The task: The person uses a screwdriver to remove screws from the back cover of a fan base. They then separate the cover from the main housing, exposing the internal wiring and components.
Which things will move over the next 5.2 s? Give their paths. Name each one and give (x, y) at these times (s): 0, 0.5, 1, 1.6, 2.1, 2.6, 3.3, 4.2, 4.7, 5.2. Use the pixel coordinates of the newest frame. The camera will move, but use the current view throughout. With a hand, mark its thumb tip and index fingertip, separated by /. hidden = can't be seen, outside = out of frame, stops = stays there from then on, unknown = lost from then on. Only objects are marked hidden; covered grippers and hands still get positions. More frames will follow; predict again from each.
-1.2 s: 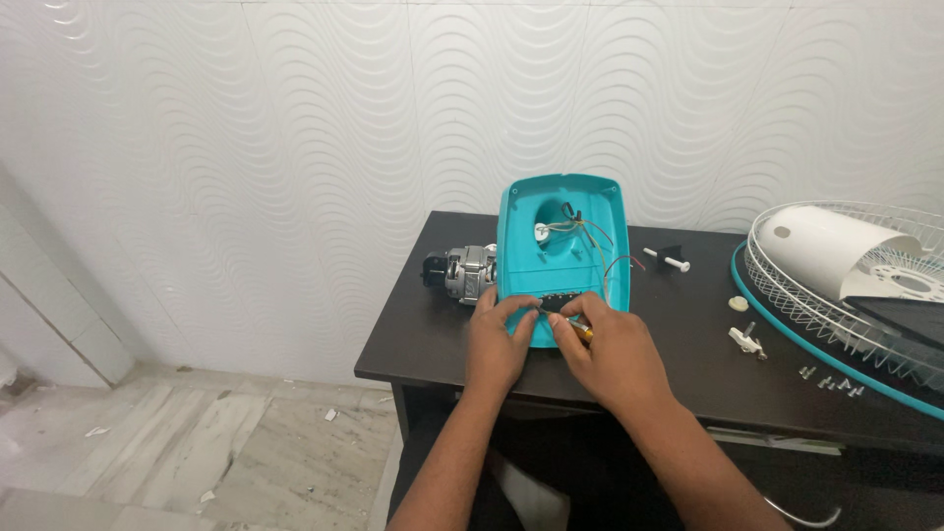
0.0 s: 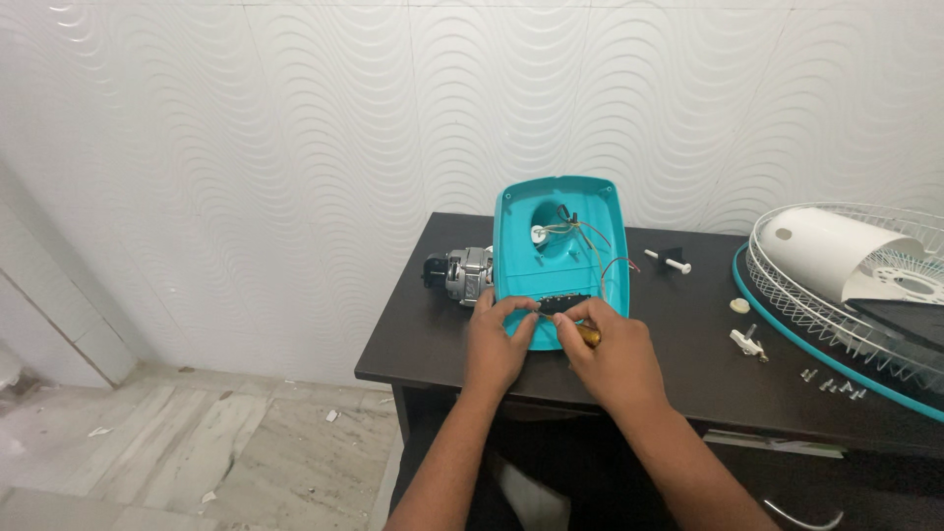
yellow-handled screwdriver: (581, 332) (577, 332) (568, 327) (560, 325) (560, 331) (568, 337) (567, 333) (664, 320) (641, 339) (663, 334)
left hand: (535, 319)/(533, 307) (537, 318)/(533, 307) (536, 319)/(533, 307) (535, 319)/(531, 308) (538, 320)/(534, 306) (538, 322)/(534, 309) (540, 323)/(533, 310) (537, 316)/(530, 308) (532, 314)/(524, 308) (651, 376)/(646, 371)
right hand: (561, 322)/(571, 327) (555, 324)/(569, 323) (548, 330)/(564, 333) (550, 330)/(551, 305) (537, 331)/(550, 312) (542, 330)/(558, 326) (549, 330)/(563, 326) (653, 324)/(662, 305) (615, 351)/(634, 321) (662, 393)/(664, 375)

